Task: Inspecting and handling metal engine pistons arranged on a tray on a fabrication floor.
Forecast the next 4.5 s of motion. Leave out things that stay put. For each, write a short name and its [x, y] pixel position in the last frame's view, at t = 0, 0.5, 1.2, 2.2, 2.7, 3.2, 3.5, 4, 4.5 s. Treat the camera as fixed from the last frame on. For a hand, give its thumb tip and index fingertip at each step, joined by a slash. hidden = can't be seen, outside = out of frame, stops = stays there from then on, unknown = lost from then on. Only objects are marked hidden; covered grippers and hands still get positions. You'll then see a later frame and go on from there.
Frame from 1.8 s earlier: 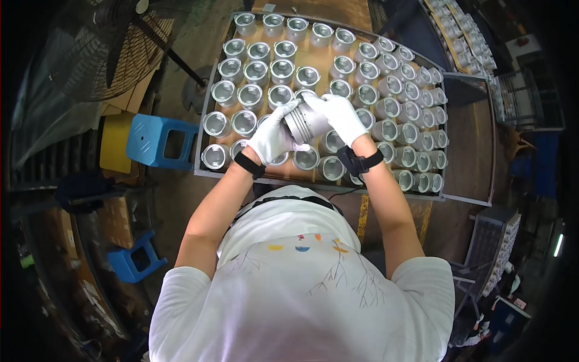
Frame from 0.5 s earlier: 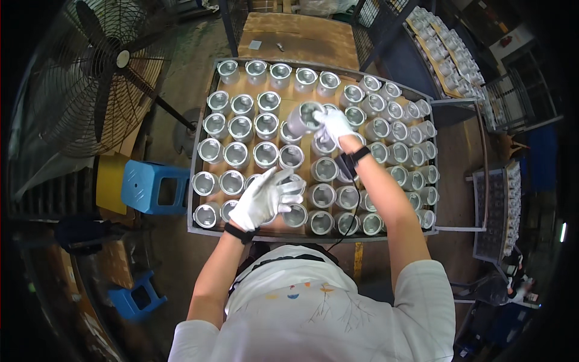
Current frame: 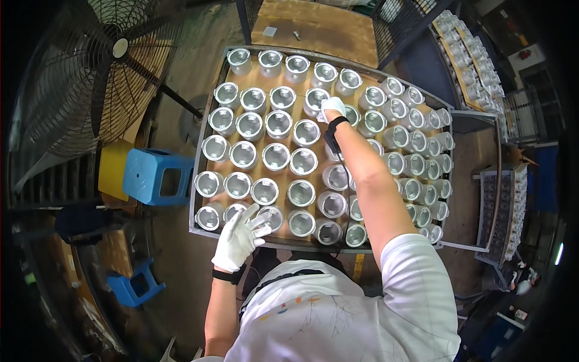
silver metal piston: [306, 133] [305, 132] [331, 146] [307, 200] [301, 202] [308, 213] [292, 210] [291, 206] [309, 176]
left hand: [238, 212]/[261, 206] [252, 206]/[273, 202] [260, 195]/[283, 192] [289, 178]/[318, 182] [283, 178]/[303, 171] [289, 184]/[307, 181] [280, 181]/[305, 183] [283, 189]/[293, 175] [288, 196]/[296, 170]
right hand: [323, 101]/[324, 105] [298, 134]/[307, 135] [348, 134]/[337, 129] [329, 189]/[322, 176] [314, 194]/[311, 181] [313, 183]/[314, 172] [352, 166]/[337, 181] [321, 197]/[315, 195] [323, 181]/[315, 181]

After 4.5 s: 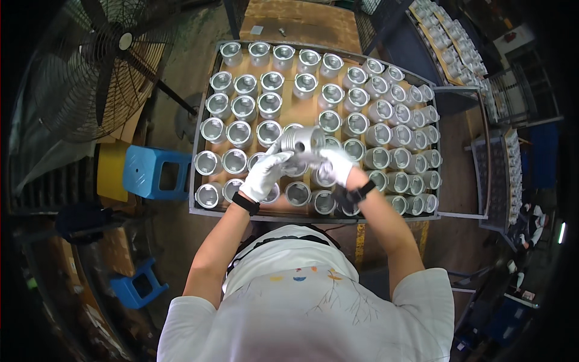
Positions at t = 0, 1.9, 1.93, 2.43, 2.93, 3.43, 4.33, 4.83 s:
silver metal piston: [301, 143] [305, 108] stops
silver metal piston: [293, 129] [312, 144] [310, 147] [309, 162] [296, 156] [292, 157] [278, 157] [283, 198]
left hand: [283, 159]/[289, 140] [268, 164]/[280, 158] [273, 161]/[286, 158] [289, 155]/[313, 169] [276, 145]/[297, 143] [274, 142]/[299, 145] [279, 156]/[283, 140] [282, 170]/[293, 181]
right hand: [315, 151]/[307, 152] [326, 136]/[316, 135] [327, 137]/[316, 135] [322, 152]/[315, 146] [312, 164]/[311, 150] [308, 161]/[314, 156] [334, 127]/[323, 149] [292, 188]/[278, 169]

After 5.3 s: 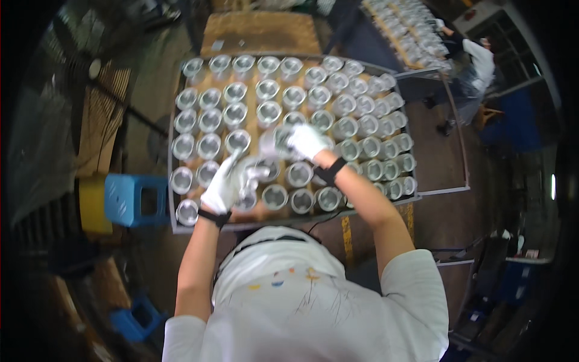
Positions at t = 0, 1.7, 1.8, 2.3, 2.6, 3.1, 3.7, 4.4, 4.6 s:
silver metal piston: [268, 169] [266, 165] [266, 170] [266, 211] [291, 210] [281, 215] [259, 210] [294, 170] [290, 179]
left hand: [237, 156]/[261, 161] [209, 186]/[225, 188] [216, 185]/[230, 187] [265, 222]/[276, 200] [272, 194]/[290, 196] [269, 194]/[290, 205] [244, 190]/[271, 199] [274, 157]/[289, 151] [266, 160]/[284, 161]
right hand: [287, 143]/[290, 142] [262, 168]/[267, 168] [265, 171]/[273, 169] [275, 191]/[268, 188] [290, 202]/[287, 194] [295, 183]/[288, 176] [278, 176]/[268, 172] [301, 164]/[297, 156] [288, 169]/[294, 169]

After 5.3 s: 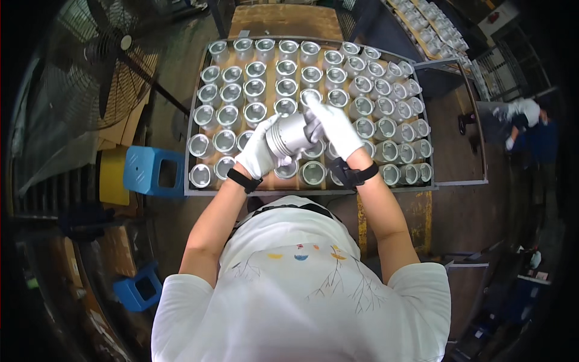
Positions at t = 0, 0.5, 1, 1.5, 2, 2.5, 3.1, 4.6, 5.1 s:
silver metal piston: [291, 135] [271, 142] [285, 135] [286, 137] [282, 140] stops
silver metal piston: [286, 168] [286, 168] [286, 168] [286, 168] [285, 170] [283, 167] [291, 155] [286, 155] [260, 153]
left hand: [276, 115]/[299, 120] [264, 125]/[278, 125] [253, 139]/[273, 142] [225, 159]/[244, 157] [231, 159]/[250, 158] [238, 161]/[256, 162] [272, 144]/[294, 150] [267, 138]/[282, 137] [252, 137]/[268, 138]
right hand: [311, 99]/[306, 122] [310, 122]/[307, 140] [298, 133]/[299, 138] [295, 135]/[298, 138] [287, 175]/[288, 170] [292, 162]/[293, 162] [297, 156]/[297, 155] [294, 138]/[280, 125] [312, 116]/[305, 133]

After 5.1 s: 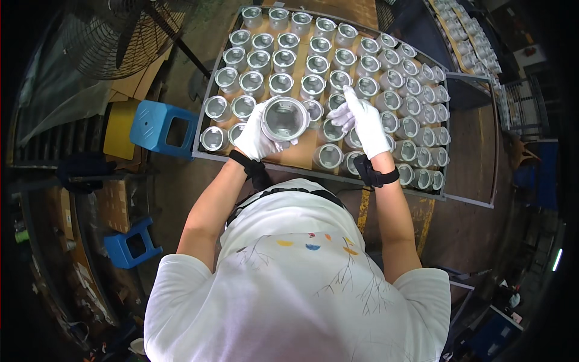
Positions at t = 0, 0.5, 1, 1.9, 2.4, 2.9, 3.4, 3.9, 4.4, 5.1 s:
silver metal piston: [284, 119] [282, 142] [294, 155] [302, 145] stops
silver metal piston: [271, 135] [271, 135] [271, 135] [271, 135] [271, 135] [271, 135] [270, 137] [275, 134] [299, 129] [288, 121]
left hand: [278, 102]/[294, 106] [276, 119]/[292, 119] [297, 135]/[311, 146] [257, 136]/[273, 145] [244, 137]/[262, 144] [243, 137]/[261, 143] [231, 147]/[248, 152] [250, 130]/[269, 139] [280, 119]/[303, 125] [270, 107]/[286, 102]
right hand: [346, 93]/[335, 109] [321, 115]/[310, 104] [296, 144]/[286, 129] [312, 138]/[312, 140] [301, 121]/[304, 113] [290, 137]/[293, 135] [270, 143]/[272, 141] [293, 121]/[287, 125] [312, 119]/[304, 115] [306, 123]/[308, 113]

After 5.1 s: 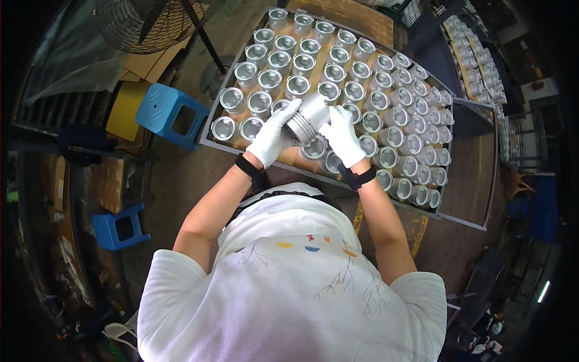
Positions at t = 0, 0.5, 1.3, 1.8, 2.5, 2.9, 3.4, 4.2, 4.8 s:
silver metal piston: [307, 118] [307, 126] [275, 131] [280, 140] [313, 145] stops
silver metal piston: [281, 109] [281, 109] [281, 109] [281, 109] [280, 108] [285, 116] [310, 111] [307, 109] [300, 108]
left hand: [290, 103]/[305, 102] [292, 103]/[310, 109] [279, 126]/[290, 124] [261, 130]/[279, 144] [238, 133]/[254, 140] [232, 139]/[249, 145] [286, 101]/[306, 114] [288, 97]/[308, 99] [283, 92]/[306, 99]
right hand: [321, 125]/[323, 115] [311, 116]/[311, 113] [293, 129]/[294, 110] [288, 136]/[291, 135] [285, 120]/[288, 120] [292, 116]/[294, 118] [323, 106]/[314, 101] [323, 123]/[324, 110] [314, 116]/[322, 115]

